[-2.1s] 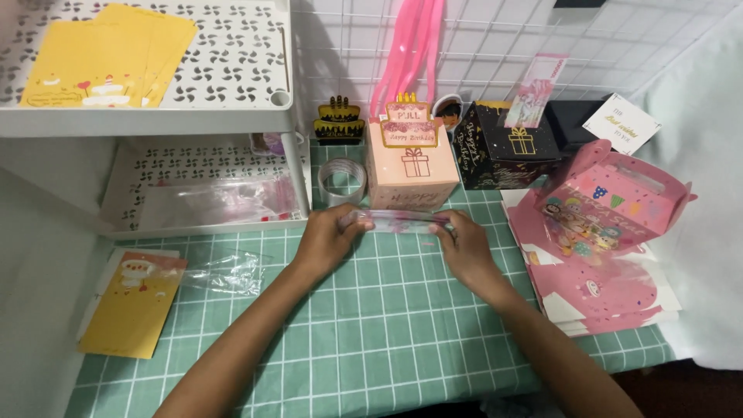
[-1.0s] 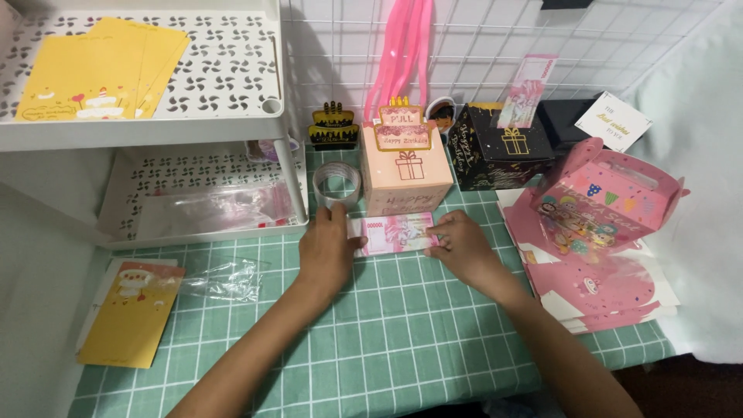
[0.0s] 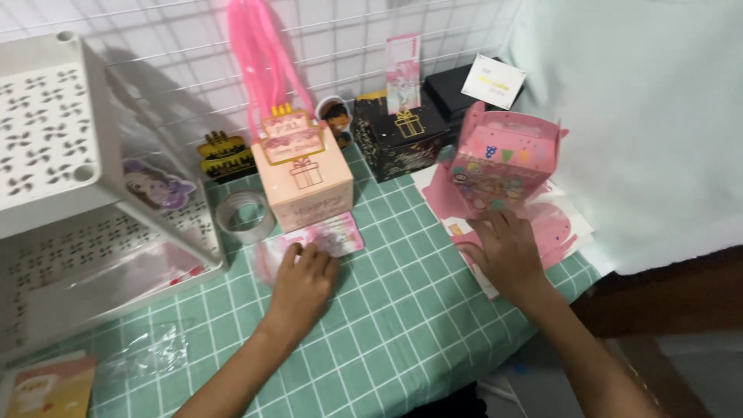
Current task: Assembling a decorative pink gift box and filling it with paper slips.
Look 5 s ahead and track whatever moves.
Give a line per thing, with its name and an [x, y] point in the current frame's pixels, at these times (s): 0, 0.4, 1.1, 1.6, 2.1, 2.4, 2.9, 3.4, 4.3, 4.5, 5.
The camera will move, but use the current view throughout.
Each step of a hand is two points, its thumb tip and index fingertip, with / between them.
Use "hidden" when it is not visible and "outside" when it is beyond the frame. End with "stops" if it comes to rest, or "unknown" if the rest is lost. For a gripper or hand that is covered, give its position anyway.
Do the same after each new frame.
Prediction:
assembled pink gift box with handle: [504, 160] [504, 160] [504, 160] [504, 160] [504, 160] [504, 160] [504, 160] [504, 160] [507, 144] stops
left hand: [333, 267]/[330, 269] [473, 247]/[468, 228] [476, 230]/[478, 216] [488, 273]/[489, 222] [462, 232]/[480, 213] [455, 223]/[480, 203] [451, 217]/[483, 196] [455, 211]/[482, 195] [514, 219]/[511, 196] [512, 204]/[505, 200] [530, 198]/[530, 185]
right hand: [457, 242]/[469, 220] [502, 205]/[507, 209] [481, 287]/[488, 239] [497, 265]/[495, 251] [509, 249]/[513, 227] [530, 235]/[519, 225] [549, 231]/[552, 227] [551, 234]/[555, 237] [545, 238]/[548, 249] [547, 242]/[552, 257] [547, 242]/[550, 248]

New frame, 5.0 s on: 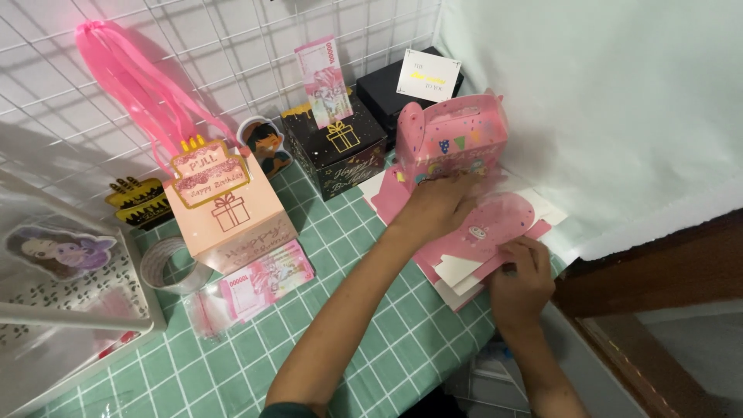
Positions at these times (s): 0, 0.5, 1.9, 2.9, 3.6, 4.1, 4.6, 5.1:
unassembled pink gift box: [468, 231] [468, 232] [481, 229] [593, 307] [338, 240] [263, 291] [259, 308] [270, 333]
assembled pink gift box with handle: [453, 140] [456, 138] [453, 135] [448, 139] [445, 149] [441, 159] stops
left hand: [475, 203]/[475, 187] [482, 186]/[478, 197] [468, 194]/[476, 185] [458, 221]/[474, 182] [225, 186]/[233, 206] [176, 224]/[188, 249] [182, 229]/[200, 244] [208, 238]/[223, 244]
right hand: [502, 243]/[505, 251] [497, 255]/[491, 252] [496, 243]/[492, 225] [685, 301]/[668, 288] [356, 119]/[337, 123] [311, 206]/[273, 159] [283, 263]/[218, 181] [265, 294]/[229, 198]

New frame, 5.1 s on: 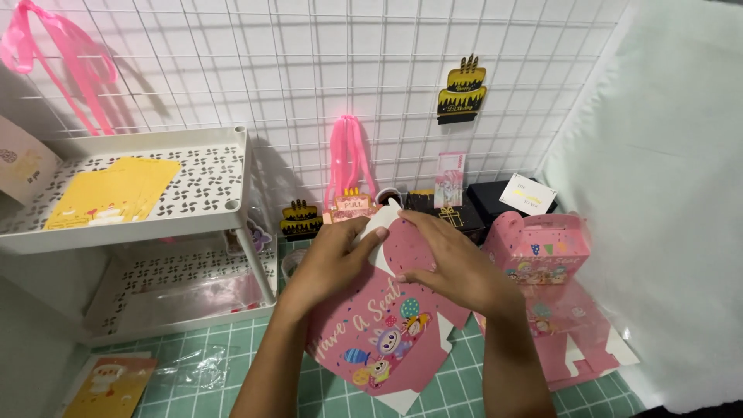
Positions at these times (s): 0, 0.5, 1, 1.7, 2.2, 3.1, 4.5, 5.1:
unassembled pink gift box: [389, 311] [387, 325] [380, 330] [390, 269] [380, 277] [405, 310] [386, 357] [396, 389]
left hand: [378, 233]/[377, 244] [388, 260]/[386, 262] [387, 255]/[384, 258] [350, 236]/[321, 203] [341, 232]/[326, 205] [428, 275]/[405, 230] [398, 269]/[395, 263] [408, 343]/[431, 311]
right hand: [399, 280]/[399, 215] [418, 282]/[426, 269] [421, 306]/[429, 299] [445, 254]/[474, 252] [434, 263]/[464, 260] [423, 269]/[452, 272] [419, 305]/[411, 249] outside/[407, 375]

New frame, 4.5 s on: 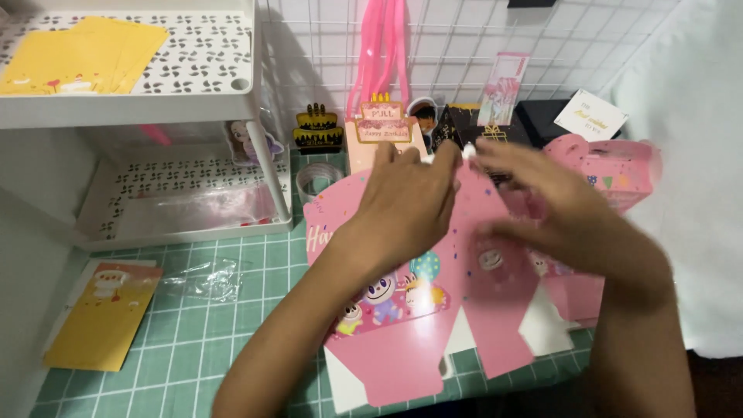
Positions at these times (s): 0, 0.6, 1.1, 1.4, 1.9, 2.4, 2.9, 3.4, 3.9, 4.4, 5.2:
unassembled pink gift box: [430, 284] [423, 315] [418, 309] [418, 310] [420, 304] [432, 284] [439, 272] [444, 281] [454, 261] [466, 266] [463, 273]
left hand: [452, 184]/[447, 176] [437, 270]/[468, 239] [377, 376]/[383, 298] [376, 382]/[380, 311] [370, 352]/[378, 330] [384, 316]/[395, 301] [402, 286]/[409, 278] [439, 318]/[380, 220] [384, 287]/[430, 233] [386, 300]/[435, 275] [410, 343]/[434, 289]
right hand: [482, 228]/[472, 160] [449, 356]/[438, 303] [434, 376]/[430, 311] [427, 373]/[430, 318] [432, 364]/[424, 344] [460, 323]/[450, 312] [475, 283]/[462, 279] [471, 280]/[471, 259] [502, 268]/[505, 258] [541, 301]/[503, 279] [449, 313]/[444, 270]

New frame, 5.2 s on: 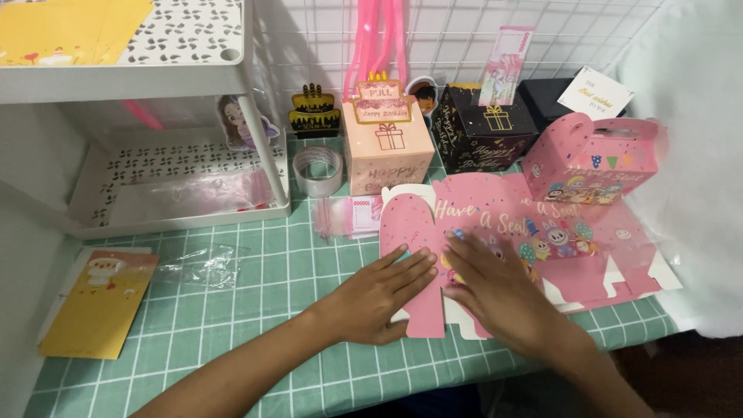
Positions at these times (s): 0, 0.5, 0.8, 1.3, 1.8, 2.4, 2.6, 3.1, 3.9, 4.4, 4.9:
unassembled pink gift box: [464, 255] [464, 260] [465, 261] [460, 258] [459, 256] [457, 258] [461, 261] [464, 263] [462, 265] [460, 268] [456, 272]
left hand: [411, 327]/[436, 272] [411, 285]/[406, 242] [397, 271]/[401, 239] [402, 287]/[378, 223] [404, 296]/[378, 220] [402, 295]/[376, 221] [402, 299]/[376, 226] [404, 293]/[391, 234] [405, 293]/[390, 241] [396, 284]/[391, 241] [400, 291]/[397, 244]
right hand: [451, 296]/[446, 254] [429, 288]/[431, 241] [433, 281]/[447, 238] [418, 306]/[391, 275] [413, 286]/[381, 270] [400, 292]/[375, 274] [414, 256]/[382, 235] [448, 264]/[435, 227] [486, 264]/[507, 232] [521, 266]/[534, 243] [533, 252]/[528, 248]

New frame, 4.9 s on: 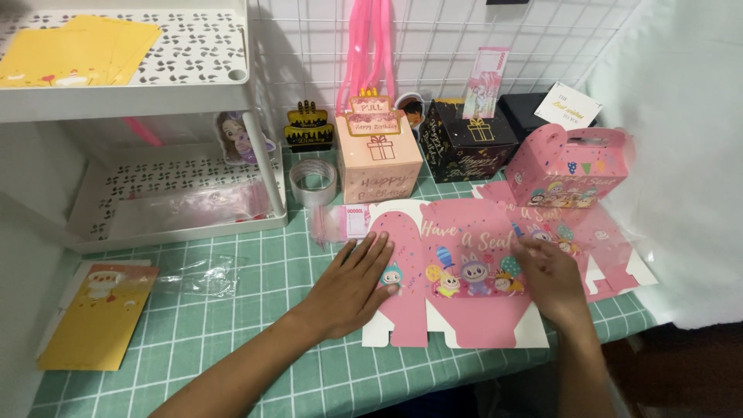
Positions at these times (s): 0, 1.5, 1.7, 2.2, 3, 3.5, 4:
unassembled pink gift box: [448, 271] [425, 251] [439, 248] [536, 230] [450, 213] [456, 231] [466, 229]
left hand: [397, 290]/[392, 246] [376, 319]/[378, 263] [396, 320]/[392, 256] [476, 276]/[487, 194] [414, 179]/[449, 157] [412, 187]/[425, 166] [412, 184]/[414, 192]
right hand: [518, 249]/[514, 247] [507, 313]/[482, 260] [503, 278]/[507, 257] [565, 182]/[585, 193] [461, 159]/[472, 131] [465, 153]/[441, 167] [454, 208]/[490, 174]

